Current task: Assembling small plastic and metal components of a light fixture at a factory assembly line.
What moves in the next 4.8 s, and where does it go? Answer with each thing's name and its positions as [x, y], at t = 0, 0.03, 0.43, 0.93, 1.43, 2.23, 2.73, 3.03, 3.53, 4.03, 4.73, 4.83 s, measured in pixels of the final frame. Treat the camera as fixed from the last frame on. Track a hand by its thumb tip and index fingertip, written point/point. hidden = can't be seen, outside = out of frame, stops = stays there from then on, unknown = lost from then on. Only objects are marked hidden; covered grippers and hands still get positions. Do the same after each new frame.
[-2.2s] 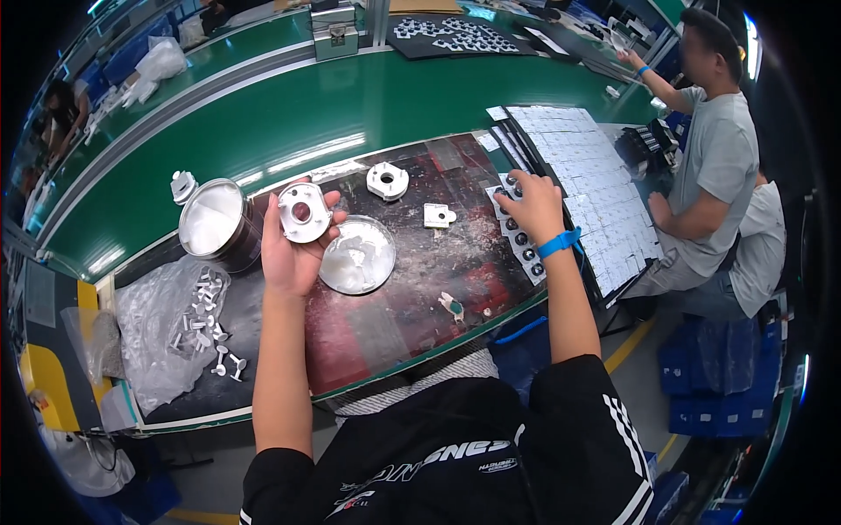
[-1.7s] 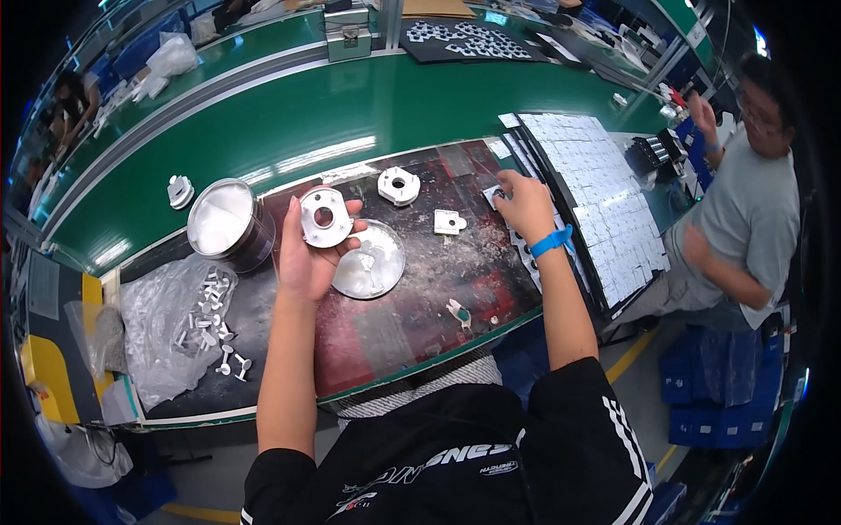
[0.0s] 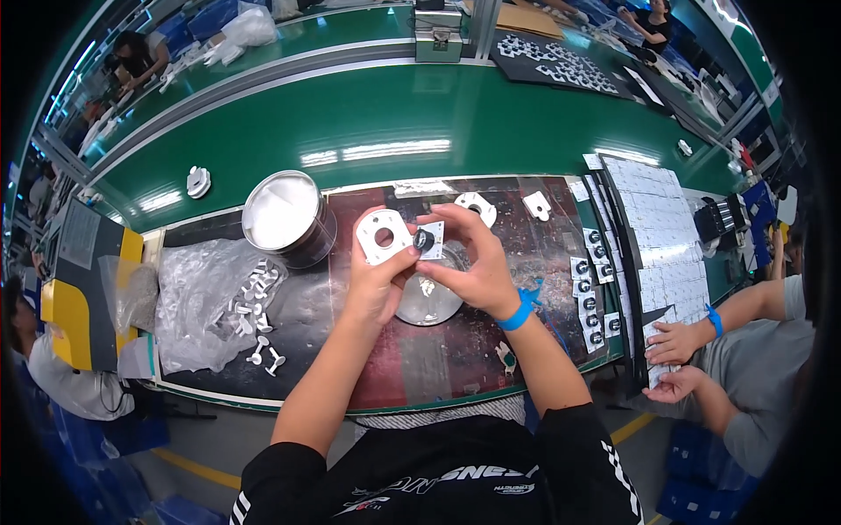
round white plastic housing: [382, 236] [383, 236] [401, 243] [417, 251] [417, 253] [415, 253] [370, 228] [357, 224] [377, 222] [355, 219] [353, 228] [352, 229]
square LED board with black lens: [428, 240] [429, 240] [457, 231] [428, 251] [427, 253] [423, 246] [390, 215] [379, 210] [395, 211] [370, 213] stops
white plastic pin with round head: hidden hidden hidden hidden hidden hidden hidden [249, 311] [352, 311] [483, 305] [434, 302] [434, 303]
left hand: [412, 249]/[381, 211] [414, 249]/[384, 211] [385, 229]/[400, 212] [396, 233]/[421, 219] [401, 236]/[423, 219] [397, 228]/[425, 219] [401, 211]/[396, 192] [391, 206]/[388, 183] [398, 207]/[398, 189] [366, 210]/[371, 194] [376, 210]/[381, 194] [376, 209]/[381, 194]
right hand: [427, 274]/[438, 204] [428, 270]/[440, 205] [455, 257]/[462, 217] [445, 274]/[439, 247] [442, 274]/[433, 250] [437, 278]/[427, 252] [307, 334]/[290, 328] [279, 318]/[272, 317] [275, 336]/[266, 326] [484, 314]/[485, 294] [445, 306]/[443, 295] [445, 305]/[443, 294]

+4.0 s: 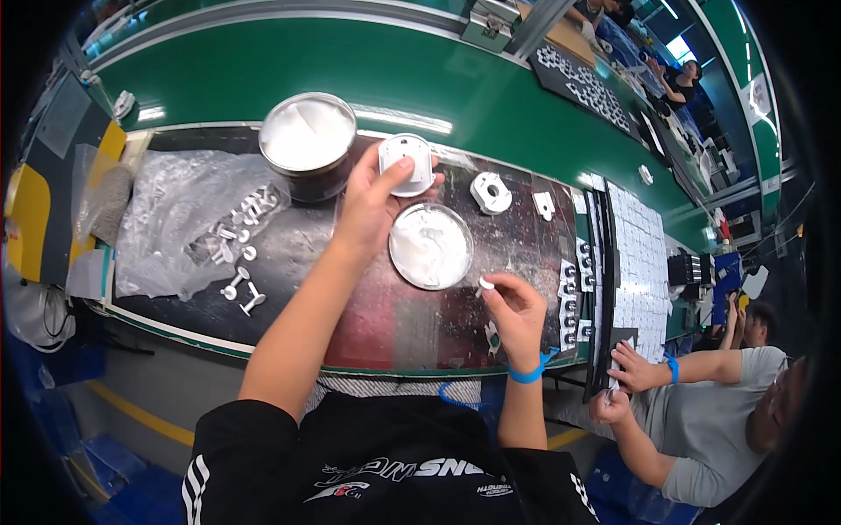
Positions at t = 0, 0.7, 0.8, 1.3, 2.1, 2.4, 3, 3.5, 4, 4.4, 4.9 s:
round white plastic housing: [406, 164] [410, 170] [409, 170] [434, 192] [452, 221] [451, 223] [452, 223] [440, 128] [402, 100] [276, 81] [276, 81]
round white plastic housing: [490, 193] [490, 193] [490, 193] [490, 193] [490, 193] [490, 193] [490, 193] [490, 193] [490, 193] [491, 196] [440, 180]
square LED board with black lens: [409, 164] [414, 169] [413, 169] [436, 192] [456, 222] [455, 223] [454, 222] hidden hidden hidden hidden
white plastic pin with round head: [485, 283] [439, 271] [438, 271] [510, 240] [498, 211] [494, 200] [475, 212] [449, 112] hidden hidden hidden
left hand: [408, 160]/[410, 147] [420, 162]/[420, 150] [420, 162]/[420, 149] [446, 192]/[443, 172] [471, 230]/[469, 205] [471, 229]/[469, 211] [469, 229]/[468, 209] [449, 125]/[434, 116] [409, 90]/[397, 82] [460, 202]/[497, 184] [431, 204]/[422, 157]
right hand: [484, 293]/[489, 274] [447, 276]/[451, 265] [448, 276]/[450, 264] [513, 246]/[515, 228] unknown

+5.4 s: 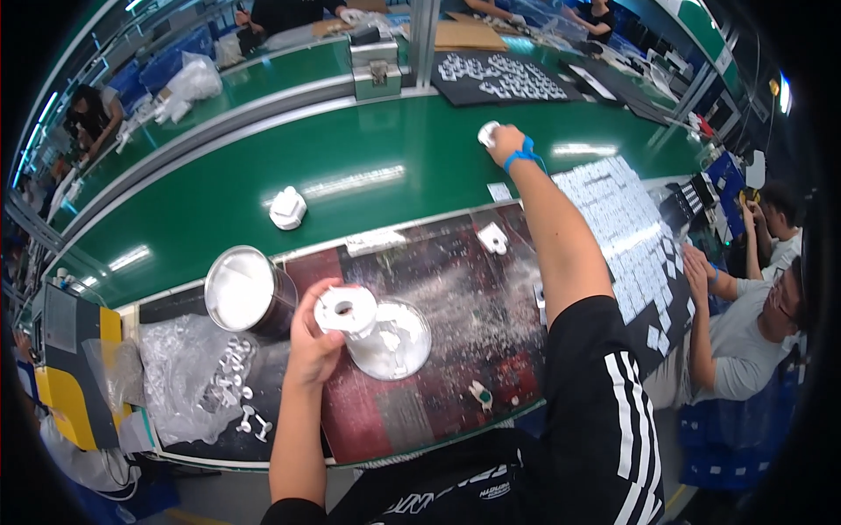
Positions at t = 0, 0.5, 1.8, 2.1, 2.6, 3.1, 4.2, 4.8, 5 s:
round white plastic housing: [344, 312] [333, 292] [388, 329] [356, 318] [350, 312] [371, 319] stops
round white plastic housing: [489, 134] [439, 257] [430, 234] stops
square LED board with black lens: hidden hidden [438, 331] [398, 320] [403, 289] [392, 310] stops
left hand: [344, 337]/[339, 278] [302, 291]/[323, 260] [398, 341]/[379, 284] [384, 330]/[359, 287] [359, 312]/[353, 283] [352, 305]/[369, 285] [354, 305]/[378, 290] [355, 304]/[381, 294] [355, 303]/[381, 296]
right hand: [495, 143]/[498, 135] [455, 264]/[453, 236] [461, 372]/[488, 344] [417, 360]/[434, 318] [403, 319]/[402, 264] [396, 334]/[384, 311] [392, 337]/[384, 325] stops

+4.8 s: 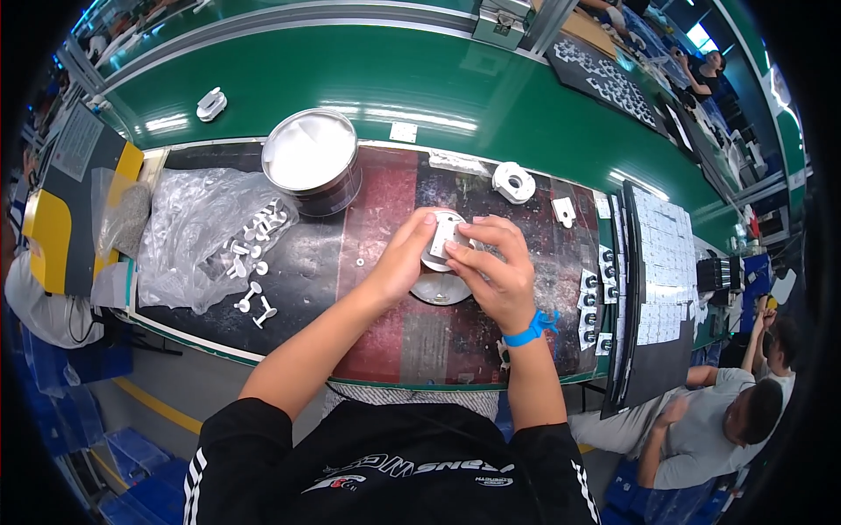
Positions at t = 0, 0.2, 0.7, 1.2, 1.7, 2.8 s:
round white plastic housing: [442, 239] [444, 238] [411, 200] [386, 203] [411, 205] [416, 195]
square LED board with black lens: [444, 238] [446, 235] [413, 200] [387, 201] [412, 206] [417, 194]
flat white square plate: [403, 131] [403, 131] [403, 131] [355, 123] [651, 228] hidden
left hand: [426, 213]/[452, 216] [429, 211]/[453, 216] [400, 186]/[423, 182] [370, 194]/[401, 171] [399, 197]/[424, 177] [417, 188]/[424, 171]
right hand: [454, 264]/[455, 249] [455, 264]/[455, 248] [418, 124]/[418, 111] [363, 138]/[367, 120] [638, 238]/[645, 222] [349, 326]/[338, 309]

